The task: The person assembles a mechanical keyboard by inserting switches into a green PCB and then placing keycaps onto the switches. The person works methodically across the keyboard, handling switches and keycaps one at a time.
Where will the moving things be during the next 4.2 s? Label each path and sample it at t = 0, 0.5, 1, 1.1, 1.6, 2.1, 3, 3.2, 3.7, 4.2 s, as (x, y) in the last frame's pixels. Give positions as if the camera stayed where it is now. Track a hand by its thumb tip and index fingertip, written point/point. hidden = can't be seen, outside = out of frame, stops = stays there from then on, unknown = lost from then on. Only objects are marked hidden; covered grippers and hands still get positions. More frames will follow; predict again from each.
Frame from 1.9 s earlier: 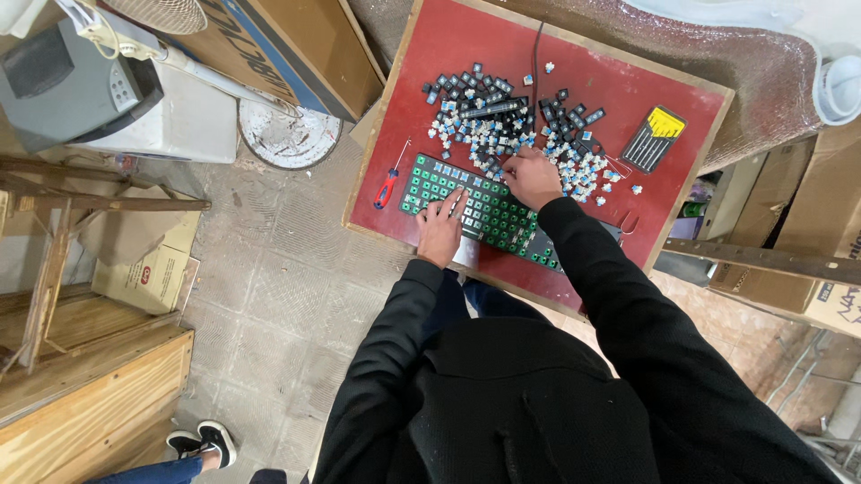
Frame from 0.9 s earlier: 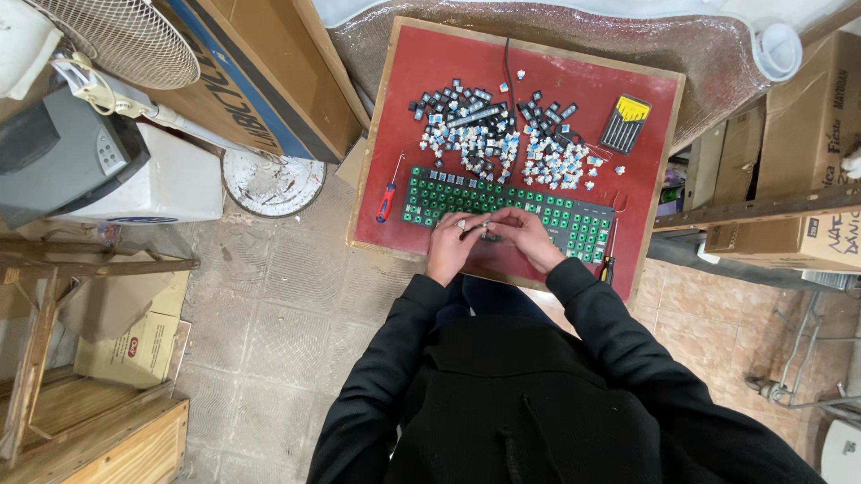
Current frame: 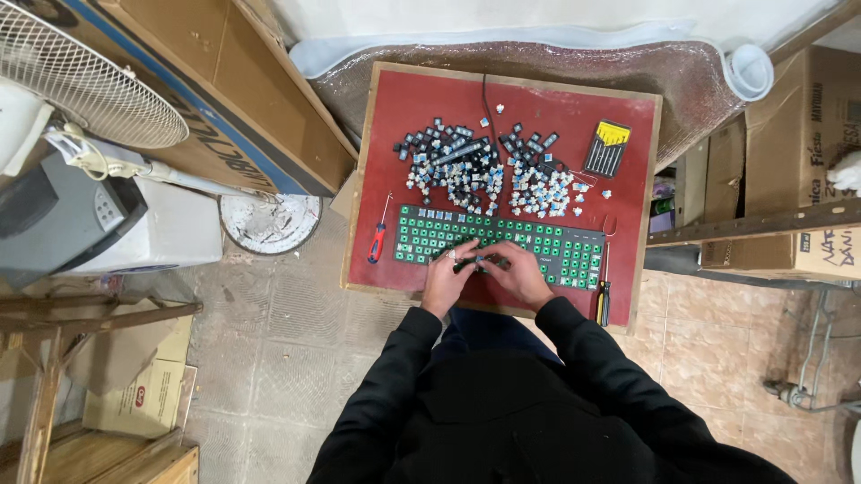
blue and white key switch: (478, 261) (479, 225) (473, 217) stops
left hand: (477, 266)/(480, 240) (447, 246)/(450, 223) (434, 249)/(434, 225) (434, 248)/(435, 223) (433, 248)/(433, 223) (434, 247)/(435, 221) (437, 247)/(435, 221) (435, 247)/(433, 221) (476, 208)/(479, 193) (468, 203)/(473, 208)
right hand: (480, 263)/(478, 253) (480, 234)/(482, 227) (473, 223)/(476, 217) (474, 222)/(477, 217) (474, 223)/(479, 217) (496, 214)/(497, 209) (478, 209)/(477, 206) (478, 204)/(480, 196) (483, 218)/(480, 199) (475, 214)/(476, 200)

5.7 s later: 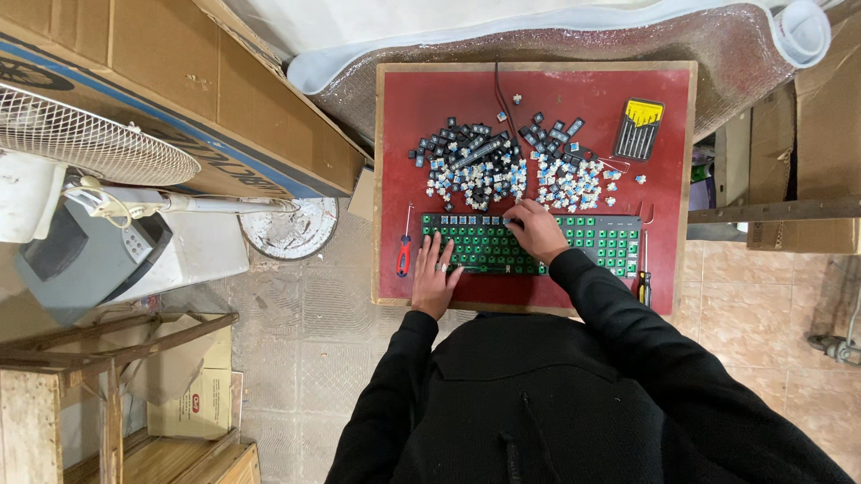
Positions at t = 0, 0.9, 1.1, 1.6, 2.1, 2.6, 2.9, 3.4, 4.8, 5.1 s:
blue and white key switch: hidden hidden hidden hidden hidden hidden (522, 185) (515, 184) (520, 250) (512, 222)
left hand: (463, 266)/(453, 238) (463, 265)/(453, 237) (464, 266)/(454, 238) (464, 266)/(453, 239) (465, 261)/(453, 235) (463, 262)/(452, 236) (461, 262)/(453, 236) (459, 261)/(451, 237) (511, 268)/(507, 229) (468, 261)/(466, 238)
right hand: (507, 221)/(508, 216) (504, 223)/(506, 216) (505, 222)/(507, 216) (507, 224)/(511, 222) (508, 221)/(512, 218) (509, 224)/(509, 214) (521, 190)/(519, 184) (514, 188)/(517, 182) (523, 254)/(521, 247) (515, 225)/(516, 220)

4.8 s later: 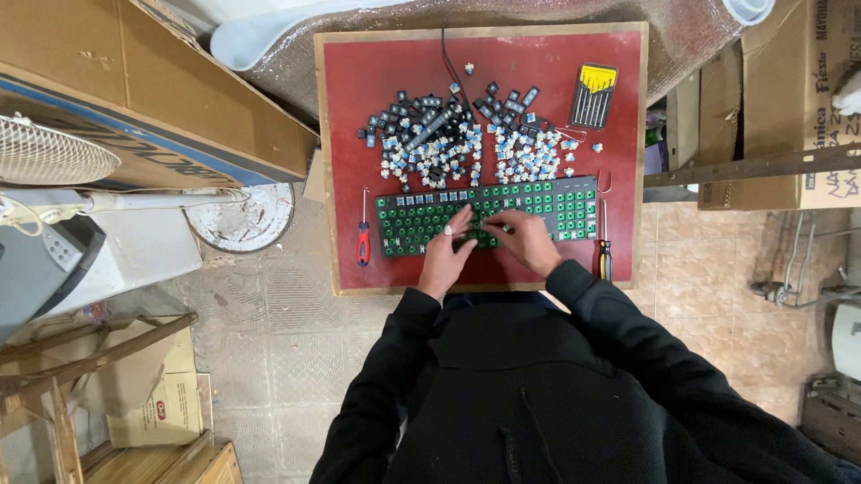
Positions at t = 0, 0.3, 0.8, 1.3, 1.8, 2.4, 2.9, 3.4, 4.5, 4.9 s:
blue and white key switch: (483, 225) (473, 196) stops
blue and white key switch: hidden hidden hidden hidden hidden hidden hidden hidden (490, 200) (491, 232)
left hand: (474, 244)/(468, 204) (431, 239)/(427, 216) (427, 242)/(422, 219) (427, 241)/(422, 217) (427, 240)/(422, 217) (427, 239)/(421, 216) (427, 239)/(422, 215) (428, 238)/(423, 214) (486, 211)/(483, 191) (492, 232)/(490, 227)
right hand: (486, 228)/(483, 221) (477, 199)/(477, 194) (474, 197)/(477, 193) (474, 196)/(477, 192) (475, 195)/(480, 189) (467, 198)/(471, 189) (470, 197)/(473, 190) (495, 186)/(489, 179) (491, 208)/(491, 186) (494, 238)/(494, 228)

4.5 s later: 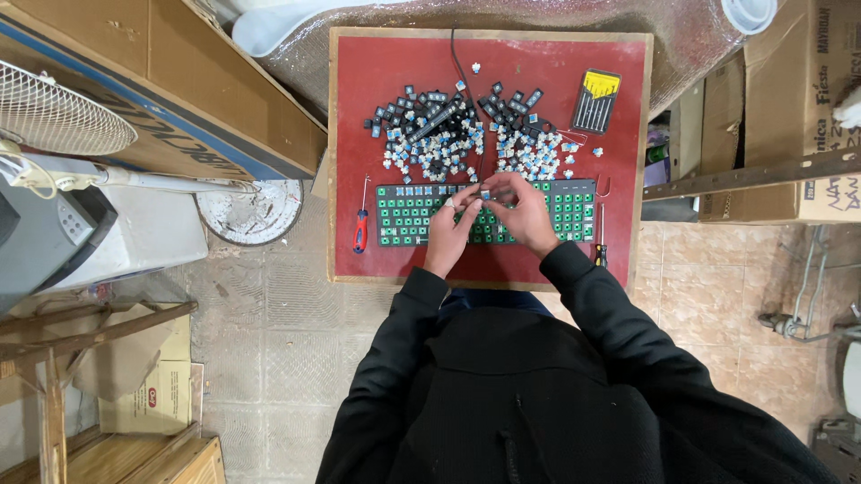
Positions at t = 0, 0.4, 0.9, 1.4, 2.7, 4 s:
blue and white key switch: (484, 195) (485, 229) (488, 195) stops
left hand: (479, 205)/(478, 186) (485, 227)/(483, 223) (411, 229)/(406, 214) stops
right hand: (485, 203)/(486, 181) (486, 234)/(487, 223) (489, 198)/(489, 188) (487, 196)/(488, 184) (484, 194)/(489, 186) (488, 199)/(489, 185)

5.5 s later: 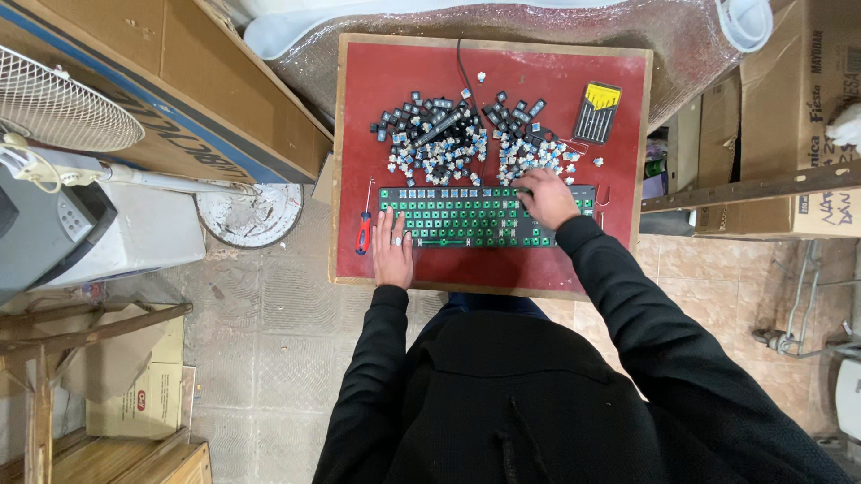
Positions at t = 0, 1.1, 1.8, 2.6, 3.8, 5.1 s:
blue and white key switch: (517, 184) (485, 201) (480, 236) (496, 204) stops
left hand: (409, 233)/(403, 211) (482, 215)/(484, 193) (480, 242)/(480, 229) (412, 239)/(400, 215) stops
right hand: (517, 194)/(513, 186) (486, 204)/(487, 195) (482, 242)/(484, 227) (493, 209)/(497, 201) (497, 204)/(499, 199) (501, 206)/(506, 200)

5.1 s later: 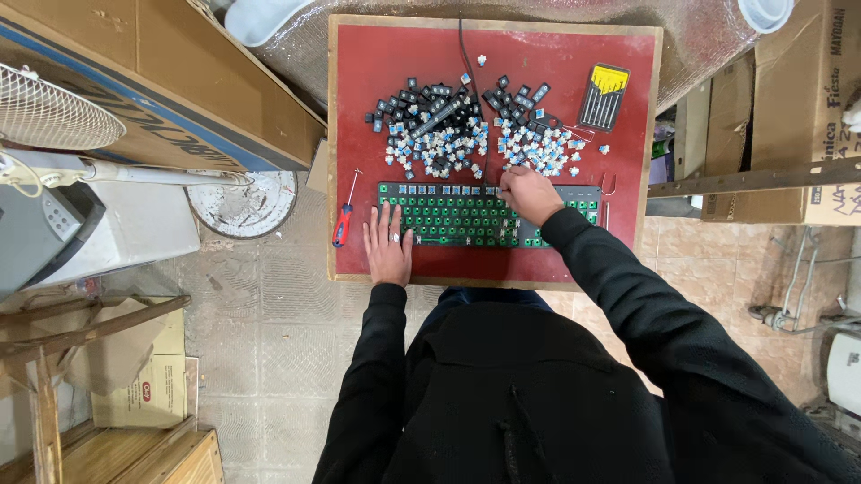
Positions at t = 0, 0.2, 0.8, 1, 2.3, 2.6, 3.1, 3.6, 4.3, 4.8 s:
blue and white key switch: hidden (518, 173) (517, 168) (519, 177) (509, 192) stops
right hand: (502, 196)/(507, 190) (521, 181)/(522, 174) (512, 176)/(518, 163) (517, 186)/(521, 168) (509, 197)/(513, 184) (509, 197)/(515, 190) (510, 197)/(522, 187) (511, 194)/(509, 189) stops

